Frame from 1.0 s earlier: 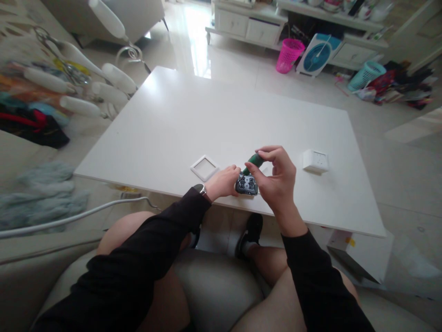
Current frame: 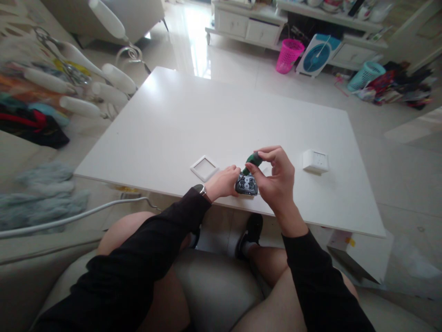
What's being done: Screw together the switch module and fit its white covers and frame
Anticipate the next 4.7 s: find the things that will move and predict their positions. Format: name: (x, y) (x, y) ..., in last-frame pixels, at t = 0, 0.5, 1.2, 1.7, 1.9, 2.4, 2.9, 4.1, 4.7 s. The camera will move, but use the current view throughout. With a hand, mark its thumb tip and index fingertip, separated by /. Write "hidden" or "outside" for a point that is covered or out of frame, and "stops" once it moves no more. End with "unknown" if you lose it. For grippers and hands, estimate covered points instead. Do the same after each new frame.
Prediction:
green-handled screwdriver: (251, 163) (252, 162) (280, 153) (293, 160) (287, 161) (280, 171) stops
black switch module in white box: (247, 185) (246, 185) (245, 185) (240, 184) stops
white rocker cover: hidden hidden (260, 188) (260, 188) (260, 188) (260, 188) (260, 188) (258, 170) (247, 169)
left hand: (238, 193)/(243, 178) (237, 195)/(244, 178) (235, 195)/(238, 179) (229, 194)/(236, 174) (220, 190)/(230, 165) (221, 189)/(228, 164) (229, 194)/(238, 170) (241, 177)/(244, 167) (251, 170)/(245, 170)
right hand: (250, 164)/(258, 161) (250, 165)/(258, 161) (288, 150)/(302, 137) (290, 169)/(302, 169) (285, 171)/(294, 170) (282, 182)/(279, 172) (263, 185)/(263, 176) (254, 172)/(256, 175) (243, 173)/(248, 175)

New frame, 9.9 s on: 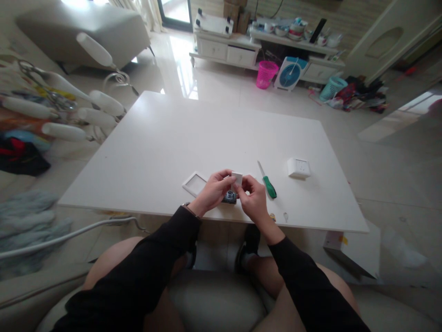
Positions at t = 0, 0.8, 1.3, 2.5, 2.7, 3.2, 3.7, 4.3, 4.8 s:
white rocker cover: (237, 179) (237, 179) (238, 179) (236, 190) (233, 192) stops
left hand: (238, 178)/(235, 177) (240, 179)/(236, 178) (239, 179)/(235, 178) (225, 204)/(228, 182) (222, 204)/(227, 188) (221, 201)/(226, 190) stops
right hand: (234, 183)/(238, 190) (236, 183)/(241, 192) (236, 184)/(241, 194) (235, 196)/(233, 186) (232, 200)/(229, 189) stops

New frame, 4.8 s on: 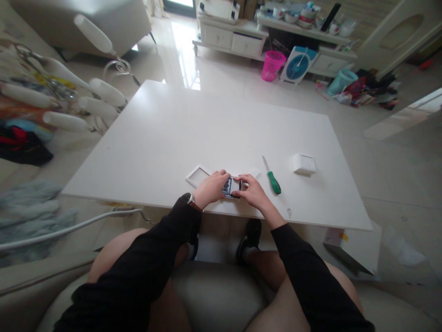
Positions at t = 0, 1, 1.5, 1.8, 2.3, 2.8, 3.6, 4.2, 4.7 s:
white rocker cover: (235, 185) (236, 186) (235, 186) (236, 185) (235, 186) (236, 186) (235, 188) (242, 189) (245, 189)
white rocker cover: (258, 176) (258, 176) (258, 176) (258, 176) (258, 176) (258, 176) (251, 184) (259, 178) (246, 178)
left hand: (223, 195)/(230, 184) (223, 195)/(229, 184) (223, 195)/(230, 183) (224, 195)/(229, 183) (224, 196)/(229, 183) (224, 195)/(229, 183) (226, 196)/(231, 186) (229, 198)/(237, 185) (244, 182)/(245, 180)
right hand: (232, 193)/(233, 180) (233, 193)/(231, 178) (233, 193)/(231, 178) (232, 193)/(231, 177) (234, 193)/(232, 179) (234, 193)/(233, 179) (253, 189)/(248, 181) (258, 180)/(256, 180) (245, 177)/(253, 172)

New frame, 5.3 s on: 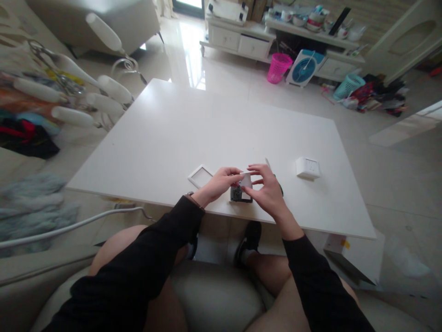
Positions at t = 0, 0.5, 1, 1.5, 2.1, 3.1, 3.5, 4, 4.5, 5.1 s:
white rocker cover: (245, 180) (242, 187) (242, 187) (241, 184) (242, 181) (245, 187) (240, 189) stops
left hand: (247, 177)/(245, 179) (244, 179)/(243, 184) (243, 178)/(242, 183) (246, 177)/(242, 183) (246, 175)/(245, 177) (232, 193)/(236, 176) (232, 204)/(236, 185) stops
right hand: (243, 185)/(246, 172) (243, 193)/(237, 177) (241, 193)/(238, 177) (243, 192)/(242, 173) (243, 188)/(246, 172) (244, 194)/(242, 179) (238, 199)/(235, 184) stops

